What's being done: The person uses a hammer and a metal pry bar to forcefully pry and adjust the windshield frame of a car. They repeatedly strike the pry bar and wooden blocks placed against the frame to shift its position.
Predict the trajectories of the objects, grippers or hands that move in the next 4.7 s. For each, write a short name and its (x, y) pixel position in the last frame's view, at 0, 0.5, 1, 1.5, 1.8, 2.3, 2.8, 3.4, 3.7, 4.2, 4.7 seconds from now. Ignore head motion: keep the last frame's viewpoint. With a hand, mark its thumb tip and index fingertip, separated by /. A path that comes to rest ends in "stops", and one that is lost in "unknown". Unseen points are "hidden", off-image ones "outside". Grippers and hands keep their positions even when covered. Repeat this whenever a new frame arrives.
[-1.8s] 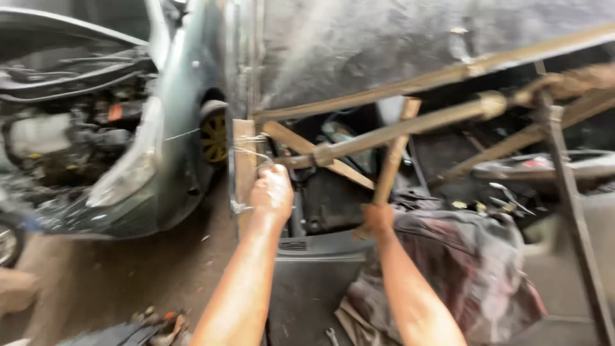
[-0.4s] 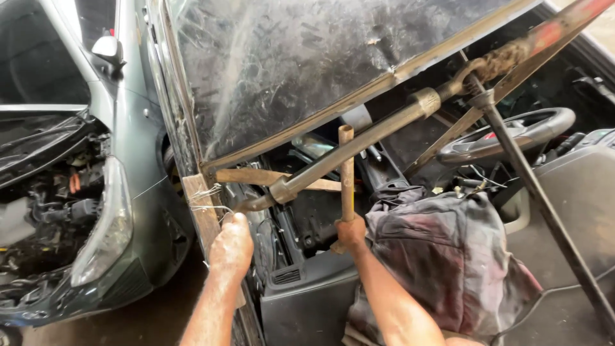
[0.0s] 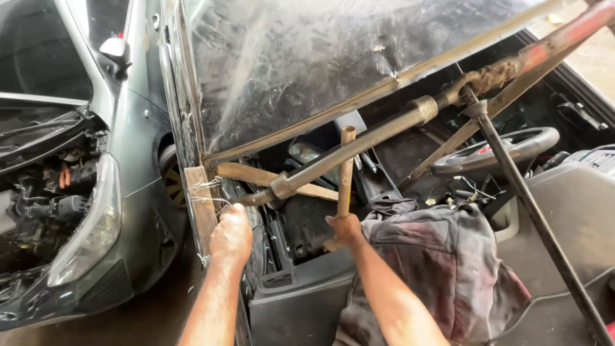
metal pipe lever with angle plate end: (345, 187) (345, 181) (333, 212) (363, 205) (403, 102) (403, 80) (418, 80) (415, 86) (378, 90) (407, 179) (426, 190)
left hand: (241, 222)/(235, 214) (240, 223)/(235, 216) (240, 220)/(230, 212) (243, 218)/(236, 210) (242, 215)/(237, 208) (242, 213)/(240, 207) stops
right hand: (328, 216)/(337, 221) (329, 216)/(338, 216) (302, 245)/(306, 247) (324, 233)/(331, 243) (388, 145)/(390, 157) (385, 105)/(399, 118) (400, 109)/(415, 124) (387, 126)/(399, 136) (356, 126)/(373, 133) (389, 221)/(395, 231) (396, 239)/(402, 245)

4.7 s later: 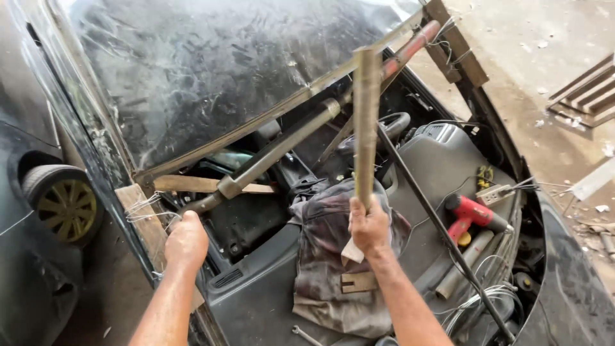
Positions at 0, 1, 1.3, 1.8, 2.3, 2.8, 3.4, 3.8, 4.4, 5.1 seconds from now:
metal pipe lever with angle plate end: (364, 159) (335, 111) (257, 102) (225, 102) (239, 115) (236, 105) (234, 93) (235, 94) (247, 107) (279, 163)
large steel turnbuckle: (282, 147) (282, 147) (282, 147) (282, 147) (282, 147) (282, 147) (282, 147) (282, 148) (271, 149) (266, 157)
left hand: (193, 220)/(188, 217) (195, 234)/(186, 227) (200, 236)/(191, 230) (196, 232)/(190, 229) (200, 238)/(188, 230) (199, 235)/(187, 227) (193, 230)/(187, 226) (191, 224)/(185, 221) (193, 222)/(188, 218) (197, 224)/(182, 220)
right hand: (353, 199)/(353, 205) (348, 101)/(353, 100) (264, 94)/(268, 84) (232, 90)/(233, 82) (232, 101)/(236, 94) (202, 73)/(200, 58) (212, 57)/(199, 28) (204, 51)/(203, 42) (215, 66)/(203, 46) (279, 181)/(290, 140)

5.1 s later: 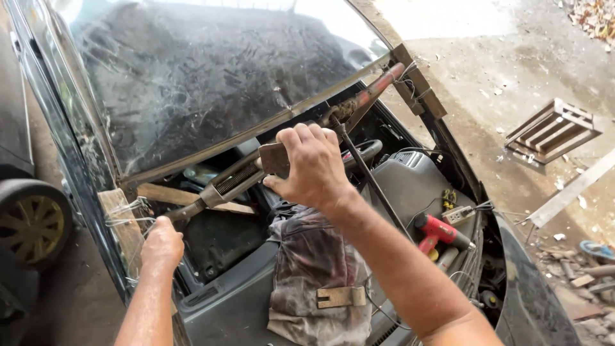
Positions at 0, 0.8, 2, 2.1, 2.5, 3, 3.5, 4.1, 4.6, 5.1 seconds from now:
metal pipe lever with angle plate end: (267, 163) hidden (302, 194) (303, 197) (308, 200) (308, 200) (309, 217) (306, 207) (296, 208) (297, 212)
large steel turnbuckle: (255, 167) (197, 217) (265, 157) (265, 159) (274, 161) (274, 155) (275, 162) (275, 158) (263, 164) (266, 160)
left hand: (180, 230)/(165, 226) (319, 132)/(302, 124) (385, 222)/(335, 205) (374, 205)/(333, 205) (337, 193)/(318, 212) (341, 200)/(326, 215) (346, 234)/(320, 251) (303, 218)/(328, 230) (324, 235)/(326, 244) (323, 241)/(314, 244)
right hand: (267, 181)/(279, 142) (297, 174)/(302, 153) (322, 238)/(324, 210) (323, 242)/(325, 210) (317, 253)/(329, 227) (328, 243)/(327, 222) (327, 269)/(330, 226) (323, 272)/(329, 239) (327, 243)/(330, 246) (321, 254)/(325, 250)

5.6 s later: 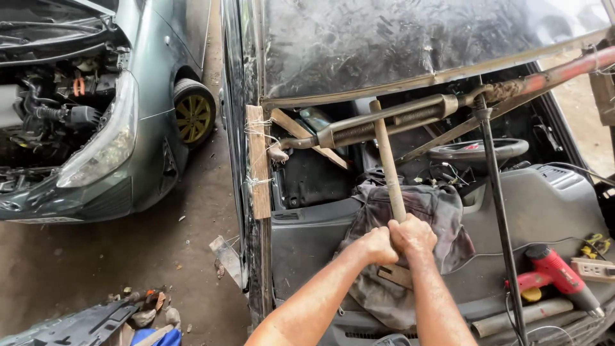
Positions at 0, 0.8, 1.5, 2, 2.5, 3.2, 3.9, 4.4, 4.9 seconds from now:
metal pipe lever with angle plate end: (390, 173) (388, 171) (397, 170) (384, 170) (370, 174) (370, 178) (383, 180) (367, 176) (367, 173)
large steel turnbuckle: (386, 121) (389, 122) (399, 125) (383, 119) (371, 128) (372, 132) (375, 130) stops
left hand: (395, 253)/(388, 247) (385, 261)/(380, 238) (347, 306)/(338, 303) (286, 171)/(279, 169) (267, 171)/(267, 170) (268, 173)/(266, 174) (269, 176)/(265, 175) (270, 175)/(263, 172) (272, 169)/(259, 162)
right hand: (394, 222)/(403, 222) (387, 224)/(399, 225) (390, 223)/(408, 222) (383, 221)/(397, 221) (372, 225)/(382, 226) (372, 228)/(381, 226) (382, 225)/(391, 221) (352, 218)/(358, 216) (348, 213)/(355, 212)

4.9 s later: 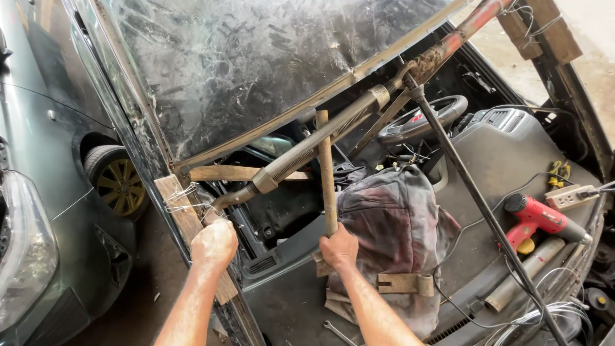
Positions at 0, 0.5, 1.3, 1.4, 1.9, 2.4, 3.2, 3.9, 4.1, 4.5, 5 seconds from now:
metal pipe lever with angle plate end: (328, 185) (324, 187) (328, 182) (331, 180) (327, 175) (322, 175) (321, 176) (320, 171) (320, 171) (317, 174) (317, 165)
large steel turnbuckle: (323, 137) (321, 142) (319, 150) (323, 146) (320, 134) (323, 138) (321, 133) (320, 131) (320, 132) (319, 134) (317, 128)
left hand: (224, 225)/(206, 222) (228, 225)/(226, 231) (229, 230)/(228, 232) (229, 230)/(226, 231) (232, 220)/(224, 231) (227, 221)/(209, 221) (229, 222)/(222, 231) (224, 218)/(219, 228) (224, 221)/(219, 231) (219, 219)/(210, 227) (219, 220)/(215, 231)
right hand: (324, 235)/(331, 229) (325, 233)/(332, 224) (326, 230)/(334, 222) (327, 225)/(335, 217) (325, 214)/(332, 210) (325, 218)/(329, 207) (309, 217)/(315, 215) (304, 209)/(309, 208) (304, 209)/(309, 209) (301, 208)/(306, 209) (299, 200)/(305, 202)

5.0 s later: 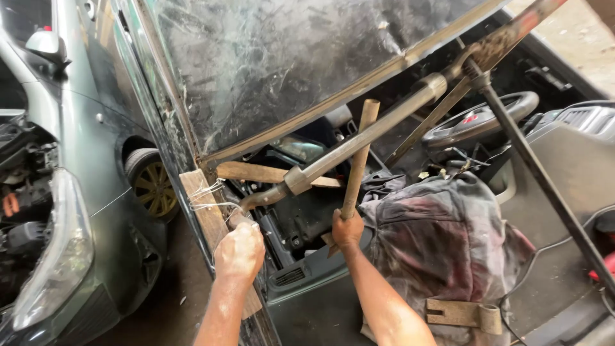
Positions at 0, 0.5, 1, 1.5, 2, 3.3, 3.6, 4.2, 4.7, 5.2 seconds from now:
metal pipe lever with angle plate end: (357, 175) (348, 212) (351, 275) (387, 298) outside (383, 188) (333, 86) (345, 81) (339, 76) (329, 66)
large steel turnbuckle: (366, 135) (365, 155) stops
left hand: (255, 228)/(249, 239) (253, 233)/(245, 239) (259, 252)/(257, 247) (262, 246)/(263, 241) (268, 241)/(270, 236) (281, 242)/(280, 239) (284, 248)/(280, 243) (280, 245)/(276, 243) stops
right hand: (335, 212)/(341, 214) (323, 247)/(329, 245) (325, 323)/(330, 318) (375, 330)/(368, 333) outside (469, 142)/(453, 138) outside/(379, 15) outside/(372, 11) outside outside

